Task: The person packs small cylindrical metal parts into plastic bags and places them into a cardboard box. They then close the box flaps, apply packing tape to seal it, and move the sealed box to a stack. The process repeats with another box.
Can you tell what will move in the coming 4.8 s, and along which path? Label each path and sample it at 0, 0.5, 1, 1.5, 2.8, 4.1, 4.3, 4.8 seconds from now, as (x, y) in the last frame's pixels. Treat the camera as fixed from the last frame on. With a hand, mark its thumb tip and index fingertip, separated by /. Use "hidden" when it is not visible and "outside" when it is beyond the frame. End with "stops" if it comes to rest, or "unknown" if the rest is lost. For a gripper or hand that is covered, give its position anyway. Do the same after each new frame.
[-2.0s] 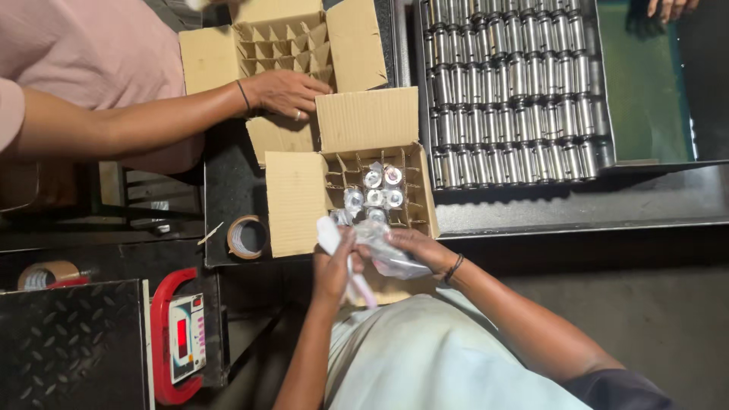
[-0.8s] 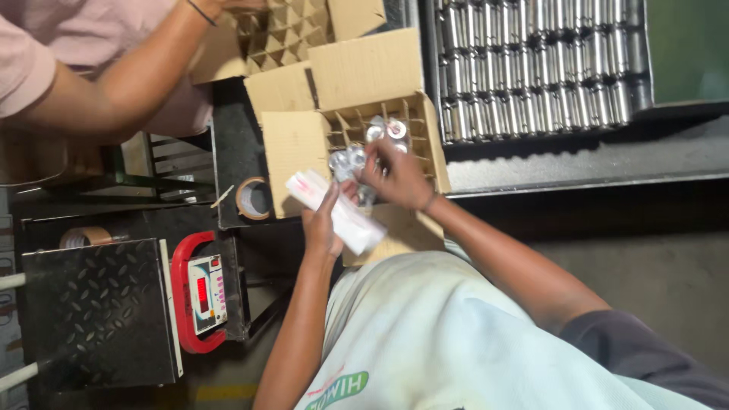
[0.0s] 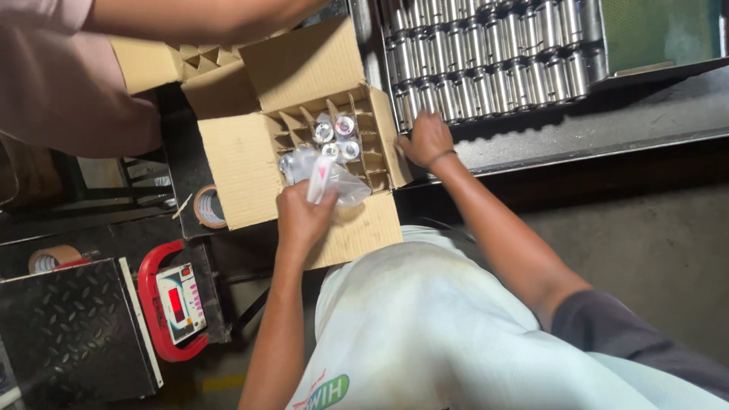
bundle of plastic bags: (319, 182) (330, 171) (310, 219) (306, 210) (336, 195) (341, 194) (342, 196) (305, 177)
steel cylinder: (431, 102) (379, 178) (347, 195) hidden hidden hidden hidden hidden
clear plastic bag: (339, 184) (318, 157) (341, 190) hidden hidden hidden hidden hidden
steel cylinder: hidden hidden hidden hidden (422, 118) (425, 175) hidden hidden
clear plastic bag: hidden hidden hidden hidden (348, 177) (357, 180) (353, 179) (326, 160)
left hand: (337, 185)/(327, 191) (354, 178)/(351, 176) (315, 189)/(322, 193) (309, 189)/(316, 178) (348, 195)/(342, 194) (354, 193)/(349, 194) (358, 200)/(354, 198) (322, 180)/(317, 179)
right hand: (397, 139)/(420, 125) (408, 180)/(401, 174) (360, 204)/(360, 178) (338, 195)/(347, 183) (435, 129)/(437, 121) (432, 178)/(413, 161) (418, 168)/(419, 153) (436, 121)/(462, 109)

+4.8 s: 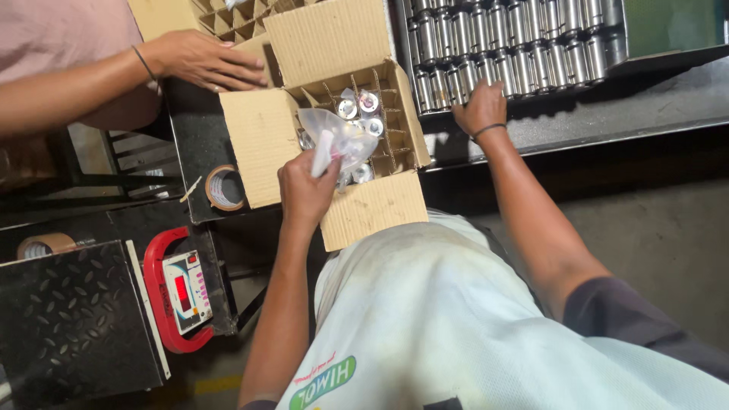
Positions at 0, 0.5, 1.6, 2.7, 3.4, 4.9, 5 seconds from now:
bundle of plastic bags: (322, 154) (353, 157) (372, 174) (348, 172) (366, 148) (349, 184) (348, 171)
clear plastic bag: (345, 137) (381, 145) (403, 165) hidden hidden hidden hidden
steel cylinder: (487, 75) (438, 134) (404, 156) hidden hidden hidden hidden
clear plastic bag: hidden hidden hidden (405, 159) (385, 142) hidden hidden
clear plastic bag: hidden hidden hidden hidden hidden (365, 149) (400, 169)
left hand: (340, 157)/(334, 157) (368, 157)/(363, 156) (385, 142)/(393, 139) (369, 150)/(370, 147) (380, 151)/(375, 154) (349, 158)/(355, 150) (366, 149)/(370, 152)
right hand: (448, 106)/(474, 94) (471, 134)/(443, 142) (409, 154)/(382, 142) (403, 143)/(408, 136) (469, 103)/(468, 115) (377, 141)/(385, 149) (410, 144)/(413, 141)

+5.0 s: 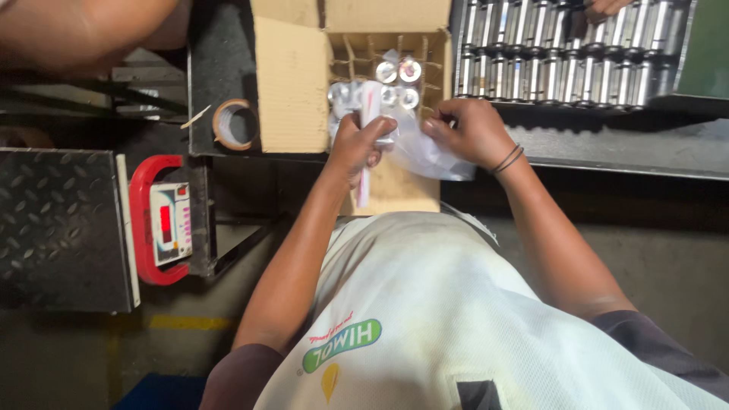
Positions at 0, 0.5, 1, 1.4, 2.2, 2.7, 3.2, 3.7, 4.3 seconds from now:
bundle of plastic bags: (367, 137) (386, 119) (406, 114) (432, 144) (327, 176) (358, 132) (368, 116) (411, 135) (318, 179)
clear plastic bag: (427, 146) (417, 124) (434, 110) (367, 121) (343, 72) stops
steel cylinder: hidden (566, 84) (541, 77) (390, 120) (343, 72) stops
clear plastic bag: hidden hidden hidden hidden hidden (407, 139) (393, 120) (377, 124) (341, 52)
steel cylinder: hidden hidden hidden hidden hidden hidden (558, 79) (395, 118) (341, 52)
left hand: (392, 119)/(394, 123) (399, 129)/(389, 132) (420, 122)/(411, 121) (416, 142)/(418, 127) (330, 157)/(338, 152) (383, 118)/(376, 125) (390, 121)/(384, 128) (405, 134)/(407, 133) (320, 147)/(323, 147)
right hand: (437, 124)/(441, 122) (524, 97)/(562, 73) (530, 79)/(536, 96) (428, 134)/(426, 110) (348, 69)/(333, 46) (416, 124)/(424, 115) (533, 91)/(571, 84) (418, 133)/(413, 112) (338, 33)/(353, 21)

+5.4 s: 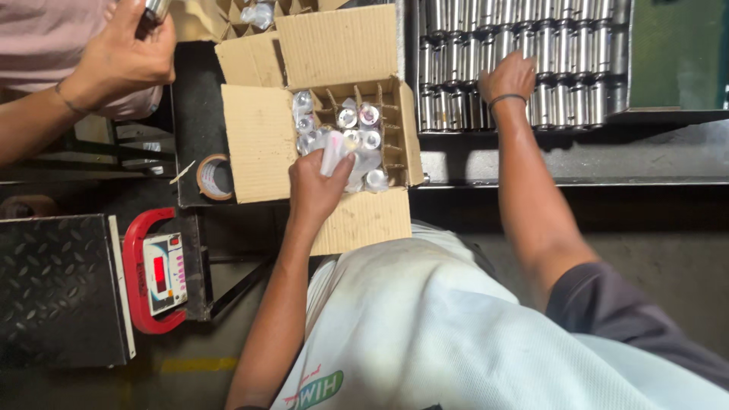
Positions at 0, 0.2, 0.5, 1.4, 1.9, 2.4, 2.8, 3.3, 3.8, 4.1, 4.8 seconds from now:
bundle of plastic bags: (331, 154) (338, 150) (383, 174) (309, 201) (366, 150) (329, 162) (355, 171) (314, 210) (321, 193) (334, 174) (330, 158)
clear plastic bag: (357, 159) (360, 150) (342, 167) (333, 137) (328, 121) stops
steel cylinder: (505, 51) (457, 73) (357, 161) (328, 120) stops
clear plastic bag: hidden hidden hidden hidden (378, 165) (355, 149) (325, 142) (324, 100) stops
steel cylinder: hidden hidden hidden hidden hidden (448, 56) (373, 162) (324, 100) stops
clear plastic bag: hidden hidden hidden hidden hidden hidden hidden hidden hidden (387, 176) (362, 157)
left hand: (350, 156)/(341, 165) (353, 148)/(350, 156) (374, 171)/(376, 164) (308, 178)/(314, 167) (380, 159)/(375, 167) (346, 158)/(343, 168) (365, 167)/(367, 161) (305, 173)/(311, 183) (316, 170)/(325, 162) (357, 156)/(358, 155) (344, 153)/(339, 164)
right hand: (473, 71)/(501, 64) (463, 74)/(468, 91) (386, 173)/(379, 150) (314, 149)/(335, 131) (390, 177)/(389, 154) (432, 64)/(456, 71) (394, 175)/(387, 158) (317, 106)/(324, 86) (337, 137)/(336, 120) (383, 156)/(389, 149) (437, 75)/(435, 95)

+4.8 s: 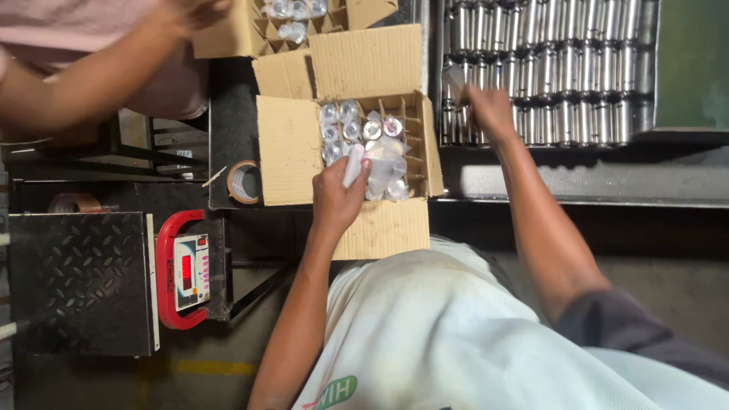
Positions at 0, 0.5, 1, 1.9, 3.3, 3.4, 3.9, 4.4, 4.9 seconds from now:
bundle of plastic bags: (353, 166) (340, 191) (347, 214) (351, 166) (350, 193) (377, 205) (377, 169) (379, 165) (347, 212)
clear plastic bag: (384, 165) (377, 188) (371, 109) hidden (371, 111) stops
steel cylinder: (458, 81) (377, 179) (371, 109) hidden (371, 111) stops
clear plastic bag: hidden hidden hidden (387, 158) (393, 111) stops
steel cylinder: hidden hidden hidden (552, 75) (393, 111) stops
clear plastic bag: hidden hidden hidden hidden hidden hidden (388, 174) (357, 156) (395, 155)
left hand: (367, 162)/(361, 172) (347, 159)/(351, 170) (349, 192)/(355, 186) (371, 169)/(364, 179) (356, 181)/(362, 171) (365, 178)/(370, 165) (389, 171)/(382, 179) (394, 164)/(397, 166) (351, 174)/(357, 186)
right hand: (460, 90)/(457, 110) (381, 177)/(382, 151) (382, 118)/(382, 106) (506, 93)/(536, 81) (379, 182)/(382, 163) (388, 178)/(391, 169) (467, 163)/(487, 133) (453, 176)/(451, 175) (409, 179)/(413, 160)

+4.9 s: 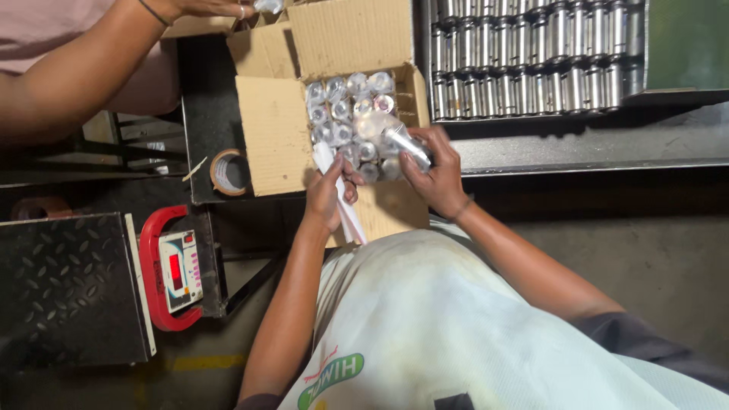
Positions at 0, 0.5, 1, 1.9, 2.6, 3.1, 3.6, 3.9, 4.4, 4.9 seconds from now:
bundle of plastic bags: (338, 194) (343, 191) (389, 143) (370, 162) (346, 196) (365, 182) (383, 171) (367, 152) (376, 162) (370, 164)
clear plastic bag: (385, 131) (390, 147) hidden hidden (390, 149) hidden hidden hidden hidden hidden
steel cylinder: (408, 146) (390, 147) hidden hidden (390, 149) hidden hidden hidden hidden hidden
clear plastic bag: hidden hidden (394, 165) (343, 135) (405, 169) hidden hidden hidden hidden hidden
steel cylinder: hidden hidden hidden (395, 138) (410, 169) hidden hidden hidden hidden hidden
clear plastic bag: hidden hidden hidden hidden hidden hidden (412, 191) (383, 173) (355, 149) (366, 146)
steel cylinder: hidden hidden hidden hidden hidden hidden hidden (501, 95) (458, 165) (445, 153)
left hand: (339, 154)/(346, 167) (354, 165)/(354, 158) (399, 150)/(395, 150) (376, 163)/(374, 149) (349, 157)/(354, 170) (356, 154)/(359, 143) (407, 158)/(401, 164) (381, 153)/(375, 159) (393, 161)/(386, 165) (391, 159)/(384, 162)
right hand: (401, 156)/(404, 135) (374, 164)/(391, 141) (412, 161)/(413, 145) (430, 128)/(415, 152) (416, 180)/(409, 154) (381, 162)/(389, 152) (419, 166)/(417, 136) (480, 116)/(504, 116) (460, 165)/(459, 151) (483, 129)/(490, 114)

